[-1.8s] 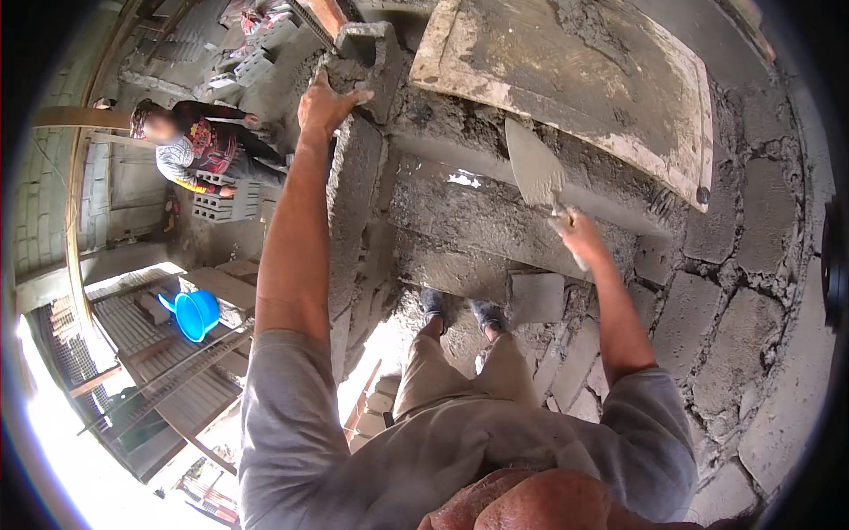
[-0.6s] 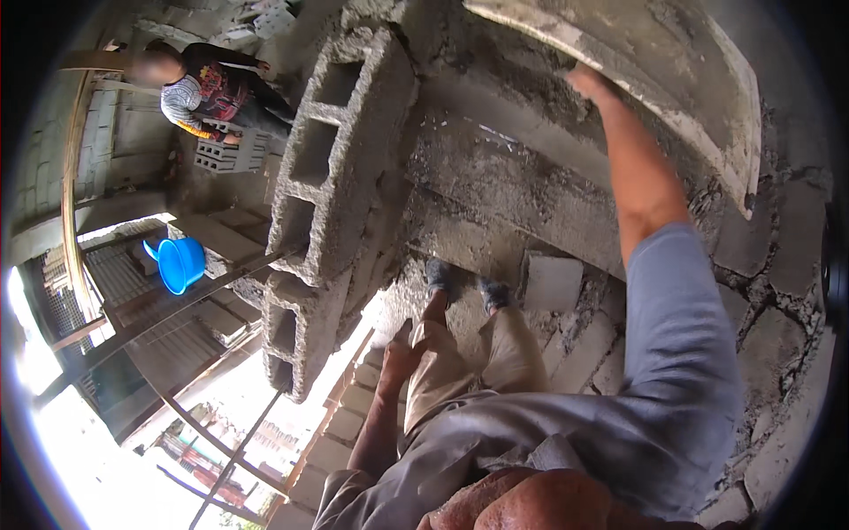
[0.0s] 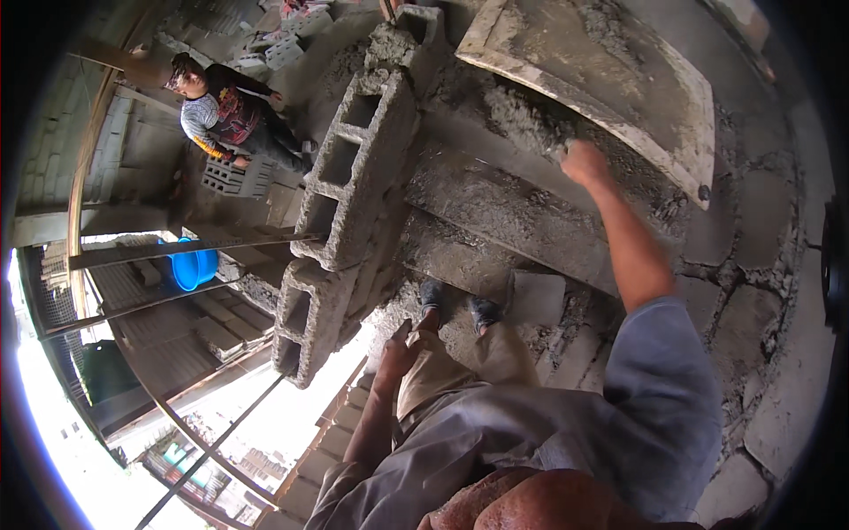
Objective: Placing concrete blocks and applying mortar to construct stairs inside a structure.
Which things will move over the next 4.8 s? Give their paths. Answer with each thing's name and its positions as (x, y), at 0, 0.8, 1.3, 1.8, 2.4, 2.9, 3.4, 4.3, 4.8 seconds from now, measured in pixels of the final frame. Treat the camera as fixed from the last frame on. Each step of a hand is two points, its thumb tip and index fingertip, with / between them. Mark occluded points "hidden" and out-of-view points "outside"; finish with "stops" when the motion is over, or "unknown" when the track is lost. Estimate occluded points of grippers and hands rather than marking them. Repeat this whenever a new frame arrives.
pointed metal trowel: (528, 129) (495, 34) (427, 3) outside (614, 157) (585, 219) (583, 160) (576, 134) (574, 186)
left hand: (425, 339)/(407, 317) (408, 334)/(399, 315) (402, 351)/(394, 338) (397, 219)/(385, 193) (382, 36)/(368, 31) (406, 47)/(392, 33) (394, 98)/(340, 83) (401, 118)/(343, 89) (403, 115)/(350, 87)
right hand: (560, 148)/(572, 151) (553, 35)/(570, 38) outside (471, 13)/(474, 15) (638, 200)/(640, 191) (594, 265)/(595, 267) (602, 197)/(608, 202) (577, 129)/(586, 125) (603, 202)/(613, 204)

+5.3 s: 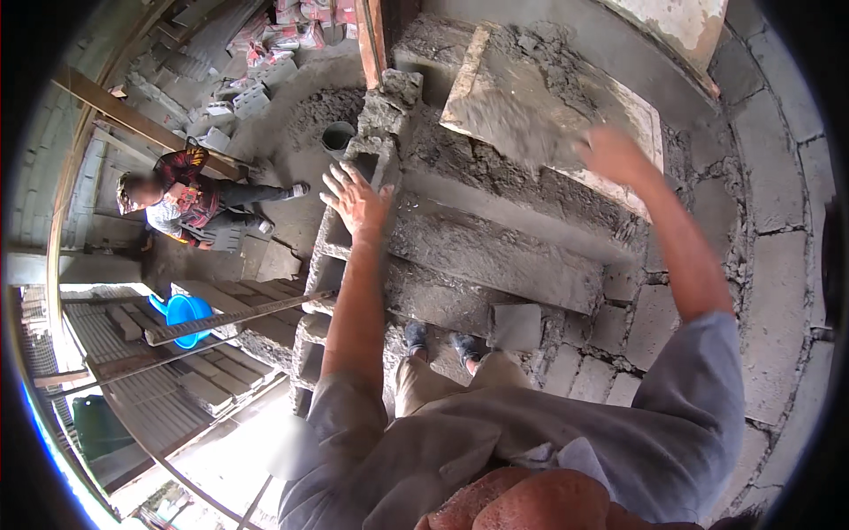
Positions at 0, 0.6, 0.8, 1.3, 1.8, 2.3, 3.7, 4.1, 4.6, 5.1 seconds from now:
pointed metal trowel: (531, 136) (504, 26) (443, 38) (579, 107) (460, 173) (500, 183) (525, 224) (461, 66) (463, 37) (446, 55)
left hand: (388, 184)/(343, 160) (390, 181)/(341, 159) (391, 178)/(341, 158) (419, 370)/(399, 350) (333, 499)/(311, 511) (409, 492)/(387, 494) (405, 444)/(392, 439) (405, 455)/(397, 452) (416, 466)/(409, 463) (407, 457)/(399, 452)
right hand: (577, 144)/(586, 144) (461, 35)/(464, 34) (479, 40)/(478, 36) (586, 134)/(588, 143) (465, 185)/(468, 194) (529, 197)/(527, 186) (580, 224)/(584, 220) (502, 74)/(506, 74) (472, 56)/(470, 56) (486, 65)/(484, 66)

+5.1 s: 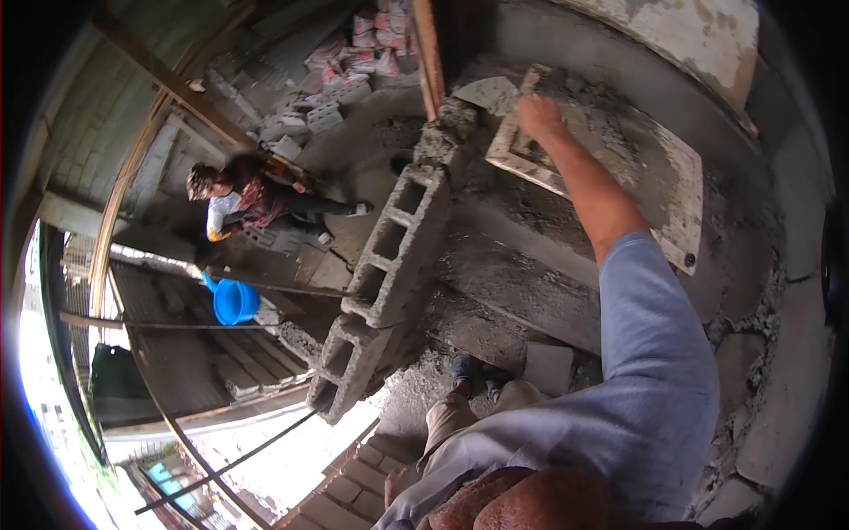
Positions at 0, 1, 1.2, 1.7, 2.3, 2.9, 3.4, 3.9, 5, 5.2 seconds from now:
pointed metal trowel: (496, 95) (618, 119) (615, 132) (510, 89) (501, 87) (511, 82) (533, 196) (519, 179) (488, 205) (478, 229)
left hand: (411, 471)/(406, 465) (409, 466)/(407, 462) (416, 479)/(411, 471) (410, 455)/(405, 451) (412, 462)/(409, 459) (399, 457)/(399, 452) (389, 461)/(389, 455) (409, 491)/(407, 487) (411, 480)/(407, 473) (406, 455)/(402, 448)
right hand: (532, 107)/(531, 108) (637, 127)/(642, 131) (629, 135)/(637, 137) (546, 87)/(548, 87) (512, 93)/(514, 94) (544, 108)/(548, 113) (549, 221)/(555, 212) (533, 190)/(535, 190) (490, 215)/(492, 218) (477, 244)/(481, 251)

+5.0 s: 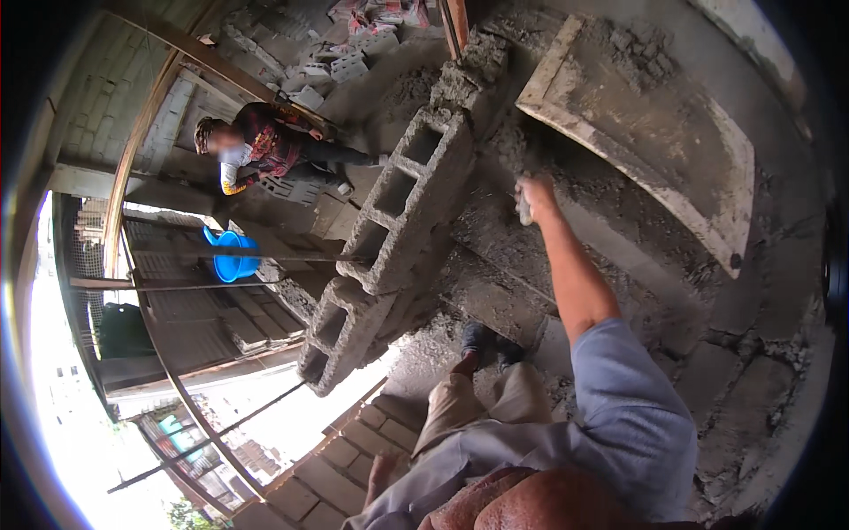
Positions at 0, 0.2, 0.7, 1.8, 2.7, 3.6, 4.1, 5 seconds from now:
pointed metal trowel: (515, 162) (501, 188) (449, 150) (642, 97) (679, 47) (680, 83) (628, 80) (473, 112)
left hand: (404, 456)/(401, 448) (402, 429)/(399, 420) (404, 419)/(404, 414) (391, 439)/(393, 433) (387, 447)/(388, 441) (372, 464)/(373, 457) (354, 464)/(355, 461) (390, 446)/(390, 438)
right hand: (517, 173)/(519, 178) (499, 206)/(502, 214) (424, 169)/(425, 177) (651, 148)/(656, 148) (706, 83)/(706, 84) (686, 94)/(687, 100) (647, 86)/(653, 100) (473, 131)/(474, 136)

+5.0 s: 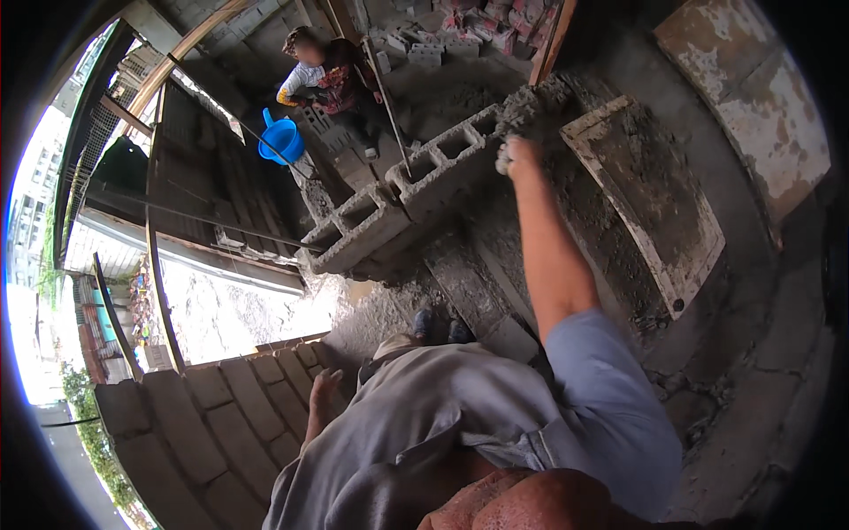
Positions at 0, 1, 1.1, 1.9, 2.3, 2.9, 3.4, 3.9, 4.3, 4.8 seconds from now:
pointed metal trowel: (516, 119) (500, 152) (511, 137) (530, 165) (537, 276) (542, 276) (619, 197) (648, 165) (635, 140) (605, 115)
left hand: (331, 369)/(331, 365) (324, 395)/(331, 391) (312, 383)/(322, 378) (345, 393)/(349, 391) (334, 350)/(328, 338) (348, 352)/(346, 339) (344, 361)/(346, 355) (338, 382)/(339, 379) (339, 388)/(339, 384) (334, 385)/(333, 382)
right hand: (511, 131)/(510, 134) (528, 175)/(533, 170) (535, 161)/(541, 158) (530, 201)/(534, 200) (531, 287)/(530, 295) (537, 296)/(534, 304) (606, 234)/(615, 225) (636, 191)/(638, 193) (630, 166)/(631, 169) (601, 128)/(599, 132)

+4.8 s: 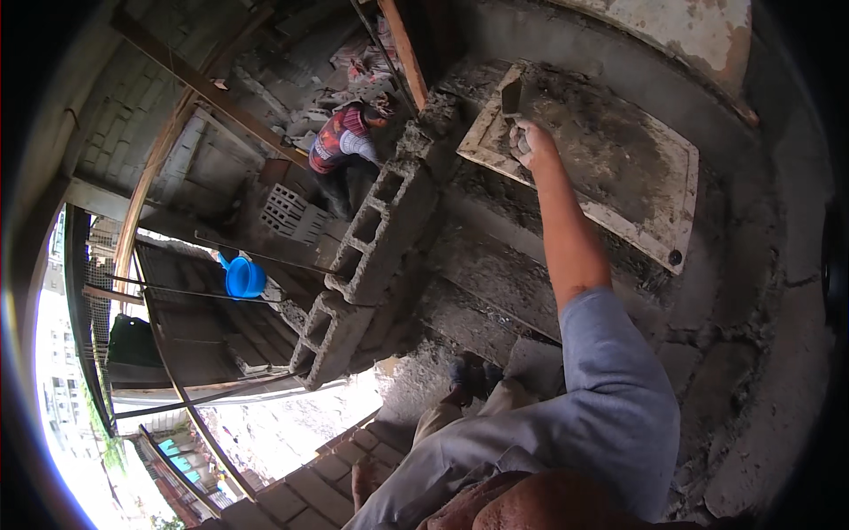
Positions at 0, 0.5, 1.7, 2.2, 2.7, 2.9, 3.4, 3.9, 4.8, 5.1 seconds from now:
pointed metal trowel: (512, 101) (545, 101) (649, 201) (647, 172) (634, 183) (642, 170) (503, 253) (435, 262) (435, 236) (422, 237)
left hand: (380, 463)/(379, 461) (376, 461)/(375, 459) (391, 435)/(389, 433) (391, 446)/(390, 442) (396, 447)/(394, 445) (401, 463)/(397, 457) (384, 445)/(382, 442) (385, 493)/(392, 488) (376, 465)/(378, 463) (395, 482)/(391, 478)
right hand: (515, 117)/(515, 123) (552, 113)/(549, 113) (666, 233)/(661, 234) (652, 229)/(662, 229) (653, 184)/(651, 188) (649, 173)/(646, 177) (503, 274)/(502, 278) (421, 272)/(424, 279) (428, 233)/(429, 237) (423, 236)/(425, 239)

